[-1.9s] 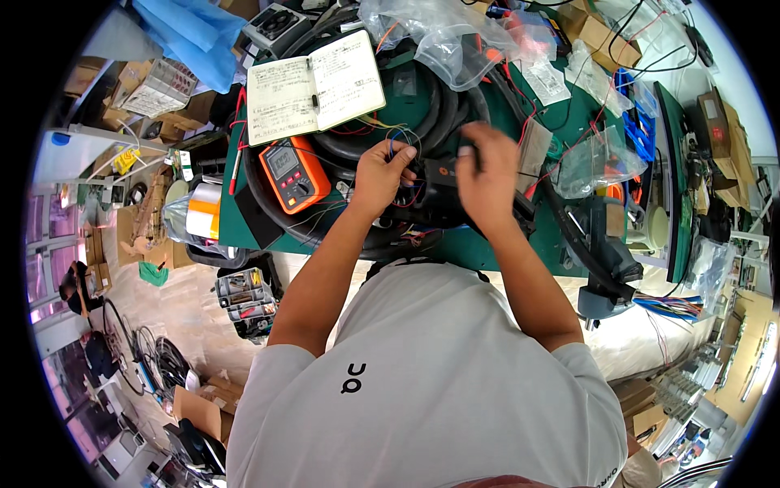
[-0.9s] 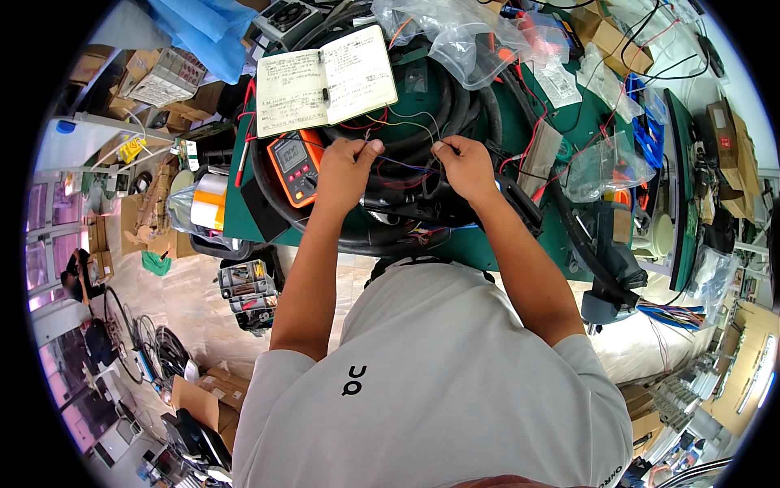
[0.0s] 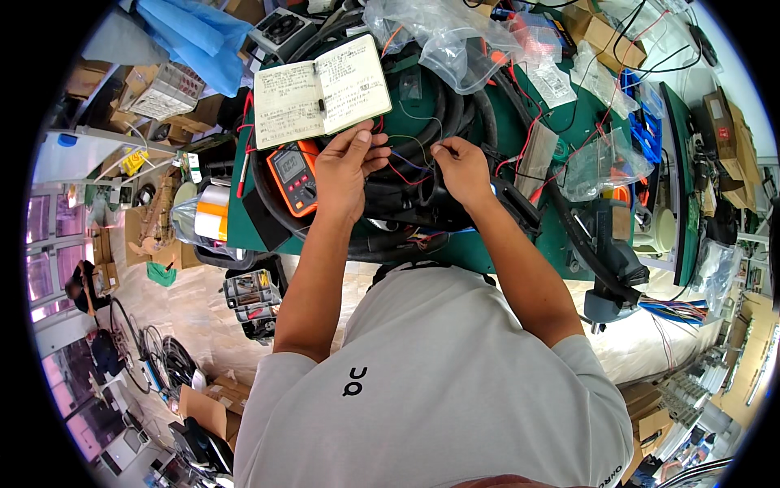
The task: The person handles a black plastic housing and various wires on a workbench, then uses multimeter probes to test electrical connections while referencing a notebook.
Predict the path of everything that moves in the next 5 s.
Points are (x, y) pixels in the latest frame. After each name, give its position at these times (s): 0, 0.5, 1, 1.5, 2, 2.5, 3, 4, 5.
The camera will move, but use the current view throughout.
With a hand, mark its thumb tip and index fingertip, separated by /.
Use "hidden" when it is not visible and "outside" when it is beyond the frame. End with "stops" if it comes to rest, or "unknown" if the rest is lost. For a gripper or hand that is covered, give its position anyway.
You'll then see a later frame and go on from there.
bunch of thin colored wires: (411, 160) (410, 160) (410, 159) (417, 161) (409, 183) (409, 181) (408, 181) (410, 180) (409, 174)
left hand: (366, 132)/(371, 124) (365, 133)/(370, 124) (365, 131)/(371, 125) (389, 138)/(393, 128) (379, 160)/(384, 151) (376, 171)/(379, 164) (374, 172)/(377, 169) (407, 181)/(405, 177) (400, 163)/(397, 166)
right hand: (436, 148)/(437, 150) (436, 149)/(438, 152) (437, 148)/(437, 151) (437, 147)/(437, 149) (493, 203)/(507, 184) (472, 229)/(503, 183) stops

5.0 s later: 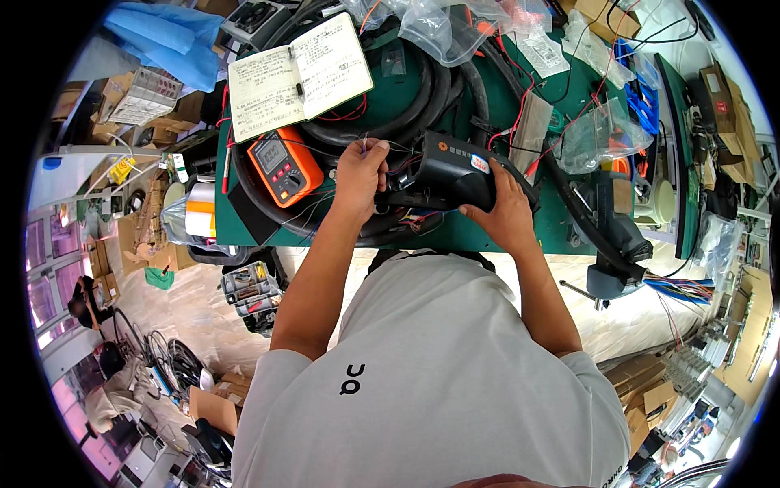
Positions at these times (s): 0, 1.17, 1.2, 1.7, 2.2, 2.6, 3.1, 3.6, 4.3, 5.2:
black plastic charging gun housing: (459, 171) (461, 169) (461, 169) (461, 169) (469, 175) (494, 181) (474, 188) (445, 199) (455, 196) (463, 194)
bunch of thin colored wires: (396, 154) (397, 152) (397, 152) (397, 156) (385, 159) (390, 171) (342, 184) (317, 182) (306, 173) (349, 154)
left hand: (386, 143)/(383, 145) (382, 153)/(387, 147) (381, 153)/(386, 146) (374, 162)/(384, 155) (411, 177)/(400, 158) (465, 217)/(431, 148) (423, 250)/(385, 134) (392, 253)/(364, 132) (392, 248)/(359, 119) (399, 242)/(367, 115)
right hand: (465, 208)/(496, 160) (465, 206)/(496, 159) (465, 206)/(496, 159) (464, 208)/(498, 159) (469, 209)/(506, 170) (493, 198)/(544, 187) (592, 231)/(635, 187) (525, 245)/(557, 192) (534, 241)/(583, 192) (537, 238)/(597, 196)

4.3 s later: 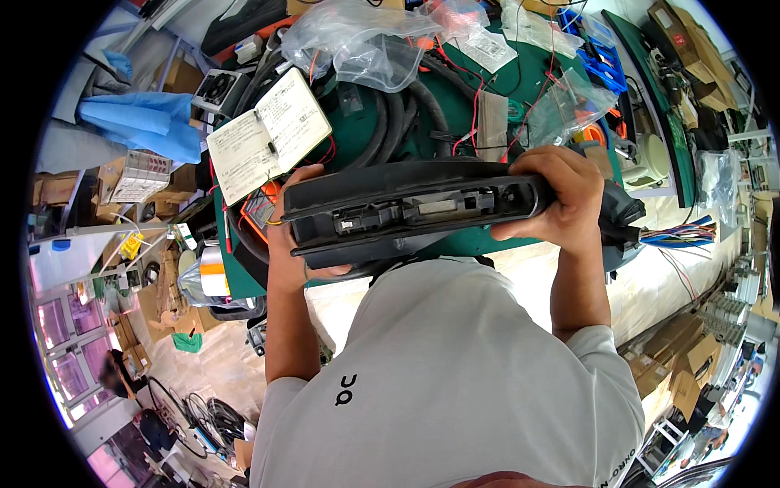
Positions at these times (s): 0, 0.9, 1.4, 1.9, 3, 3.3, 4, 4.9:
black plastic charging gun housing: (408, 211) (416, 207) (442, 183) (459, 184) (470, 179) (447, 182) (447, 195) (407, 138)
bunch of thin colored wires: (275, 222) (313, 198) (329, 188) (374, 178) (369, 177) (361, 184) (368, 198) (337, 172)
left hand: (357, 269)/(312, 166) (361, 263)/(319, 161) (388, 241)/(338, 149) (386, 251)/(361, 192) (304, 199)/(324, 184) (320, 197)/(337, 186) (325, 216)/(339, 206) (303, 212)/(315, 200)
right hand: (486, 232)/(526, 171) (488, 229)/(535, 171) (515, 190)/(528, 175) (520, 172)/(516, 190) (526, 177)/(513, 185) (500, 167)/(501, 191) (497, 180)/(502, 193) (448, 140)/(453, 111)

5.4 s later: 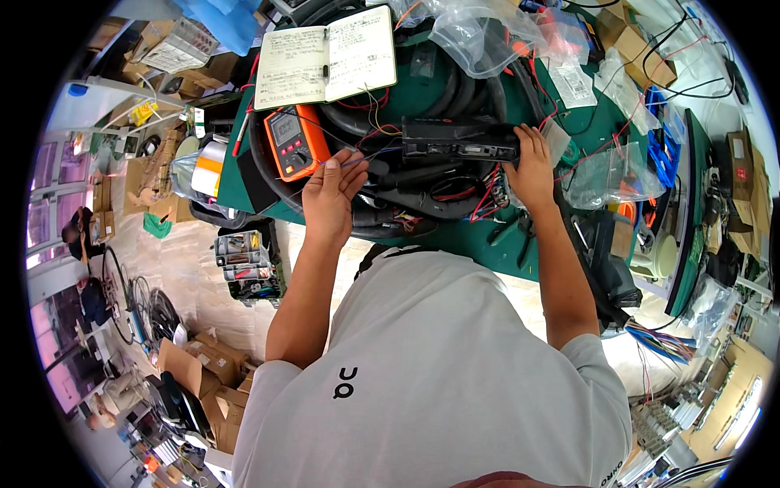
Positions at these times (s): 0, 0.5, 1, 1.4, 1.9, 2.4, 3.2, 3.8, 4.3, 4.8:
black plastic charging gun housing: (458, 140) (453, 140) (456, 140) (442, 140) stops
bunch of thin colored wires: (380, 138) (380, 140) (377, 137) (381, 133) (391, 127) stops
left hand: (332, 158)/(348, 152) (335, 164)/(350, 160) (343, 172)/(356, 166) (346, 170)/(360, 165) (346, 169)/(360, 163) (340, 165)/(350, 161) (329, 157)/(336, 154) (325, 150)/(333, 148) unknown
right hand: (508, 162)/(520, 128) (496, 175)/(497, 132) (403, 128)/(409, 106) (392, 122)/(402, 119) (421, 81)/(417, 93) (447, 79)/(437, 82) (448, 83)/(443, 82) stops

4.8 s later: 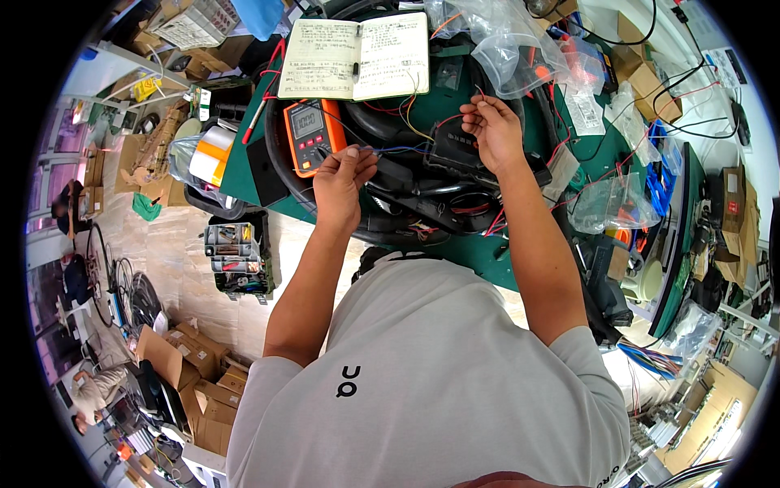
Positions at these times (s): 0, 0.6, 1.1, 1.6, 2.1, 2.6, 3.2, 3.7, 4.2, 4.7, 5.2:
bunch of thin colored wires: (418, 137) (422, 136) (425, 130) (424, 130) (406, 143) (399, 143) (413, 132) (438, 136) (446, 134) (442, 126) (429, 123)
left hand: (351, 148)/(358, 148) (367, 147)/(375, 147) (379, 140)/(382, 144) (381, 143)/(380, 143) (404, 138)/(403, 136) (391, 136)/(394, 135) (414, 131)/(417, 119) (427, 128)/(432, 136) (442, 125)/(438, 124) (446, 128)/(444, 124) (432, 124)/(432, 130)
right hand: (481, 101)/(474, 99) (486, 103)/(480, 98) (480, 98)/(473, 95) (476, 101)/(471, 99) (408, 147)/(400, 137) (413, 154)/(414, 160) (422, 134)/(420, 145) (463, 134)/(452, 131) (469, 131)/(462, 128) (449, 131)/(440, 132) (483, 157)/(479, 150)

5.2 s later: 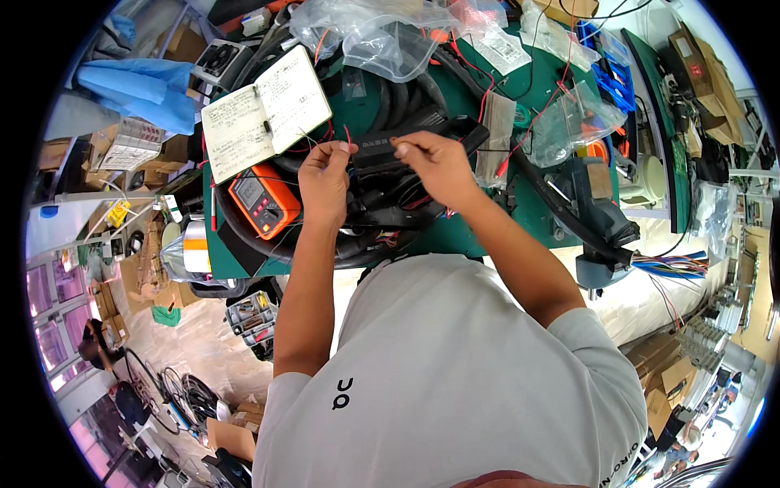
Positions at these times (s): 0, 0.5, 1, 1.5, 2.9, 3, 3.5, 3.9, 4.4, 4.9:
red alligator clip test lead: (502, 167) (501, 168) (499, 160) (407, 148) (390, 144) (390, 144) (393, 142) (385, 141) (385, 139) (378, 145)
left hand: (342, 144)/(346, 149) (341, 142)/(341, 143) (349, 141)/(351, 139) (359, 143)/(363, 143) (357, 144)/(364, 145) (357, 145)/(364, 145) (355, 145)/(362, 146) (350, 148)/(358, 149) (346, 150)/(355, 153) (343, 151)/(350, 155)
right hand: (401, 149)/(397, 144) (512, 175)/(509, 161) (504, 165)/(507, 158) (411, 154)/(407, 158) (397, 146)/(390, 155) (396, 147)/(389, 155) (416, 133)/(414, 133) (532, 105)/(529, 101) (461, 107)/(472, 112) (544, 65)/(533, 67)

